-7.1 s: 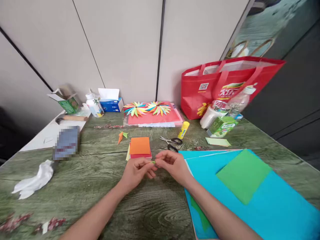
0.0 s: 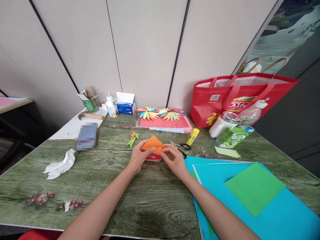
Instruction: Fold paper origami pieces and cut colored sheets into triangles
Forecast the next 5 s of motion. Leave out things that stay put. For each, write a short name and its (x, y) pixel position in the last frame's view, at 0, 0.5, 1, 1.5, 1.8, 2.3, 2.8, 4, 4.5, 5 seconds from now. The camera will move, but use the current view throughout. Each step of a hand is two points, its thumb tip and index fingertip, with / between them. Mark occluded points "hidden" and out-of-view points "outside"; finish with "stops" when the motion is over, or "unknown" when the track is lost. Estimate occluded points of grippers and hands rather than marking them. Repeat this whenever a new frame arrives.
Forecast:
orange paper square: (153, 145) (159, 147) (159, 148) (158, 147) (161, 147) (159, 149) (159, 149) (157, 150) stops
left hand: (156, 148)/(153, 141) (159, 150)/(155, 141) (158, 147)/(154, 139) (153, 142)/(149, 133) (154, 144)/(156, 136) (161, 152)/(158, 144) (159, 150)/(157, 145) (157, 147)/(154, 147) (156, 149)/(154, 147) (154, 149)/(150, 141)
right hand: (162, 154)/(162, 153) (162, 154)/(167, 145) (162, 154)/(168, 141) (160, 159)/(159, 151) (162, 155)/(163, 152) (163, 154)/(164, 153) (165, 152)/(168, 156) (166, 150)/(165, 148) (166, 151)/(165, 148) (166, 152)/(163, 151)

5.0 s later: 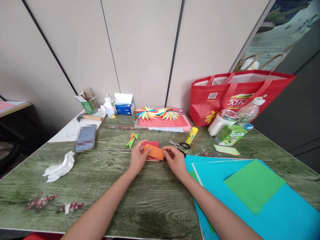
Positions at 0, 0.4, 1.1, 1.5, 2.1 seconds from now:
white tissue: (123, 99) (123, 99) (125, 98) (125, 105) (123, 95)
left hand: (152, 149)/(149, 141) (148, 148)/(145, 141) (144, 150)/(148, 146) stops
right hand: (165, 152)/(162, 151) (148, 119)/(146, 117) (129, 90)/(128, 87) (131, 101)/(130, 100) (125, 90)/(125, 90)

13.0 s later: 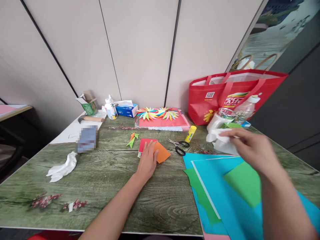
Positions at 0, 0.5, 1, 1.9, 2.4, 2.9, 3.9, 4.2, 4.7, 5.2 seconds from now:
white tissue: (221, 140) (201, 133) stops
left hand: (157, 152)/(157, 143) (153, 148)/(152, 141) (143, 141)/(143, 136) (156, 148)/(156, 144) (160, 151)/(157, 144) (160, 150)/(158, 148) (160, 152)/(159, 150) (160, 151)/(159, 149) (159, 149)/(159, 148) (158, 148)/(159, 148)
right hand: (229, 136)/(222, 134) (217, 129)/(216, 125) (165, 154)/(164, 147) (165, 155)/(159, 150) (165, 150)/(168, 144) (163, 153)/(162, 146) (163, 153)/(162, 150) stops

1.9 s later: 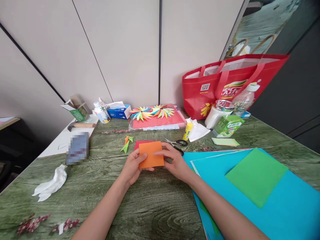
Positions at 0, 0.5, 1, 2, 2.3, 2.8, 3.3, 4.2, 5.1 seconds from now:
orange paper square: (151, 155) (156, 153) (156, 157) (157, 159) (157, 158) (157, 158) (157, 158) (157, 161) (157, 164)
left hand: (150, 153)/(150, 148) (154, 157)/(151, 148) (154, 156)/(152, 153) (154, 158)/(154, 155) (154, 157)/(154, 153) (153, 155)/(154, 152) (152, 154)/(154, 152) (155, 158)/(155, 156) (157, 161)/(157, 156)
right hand: (160, 160)/(153, 156) (160, 154)/(163, 147) (158, 158)/(157, 150) (158, 157)/(157, 154) (158, 157)/(157, 153) (158, 156)/(157, 153) (159, 156)/(159, 152) (160, 154)/(161, 150) (160, 155)/(161, 153)

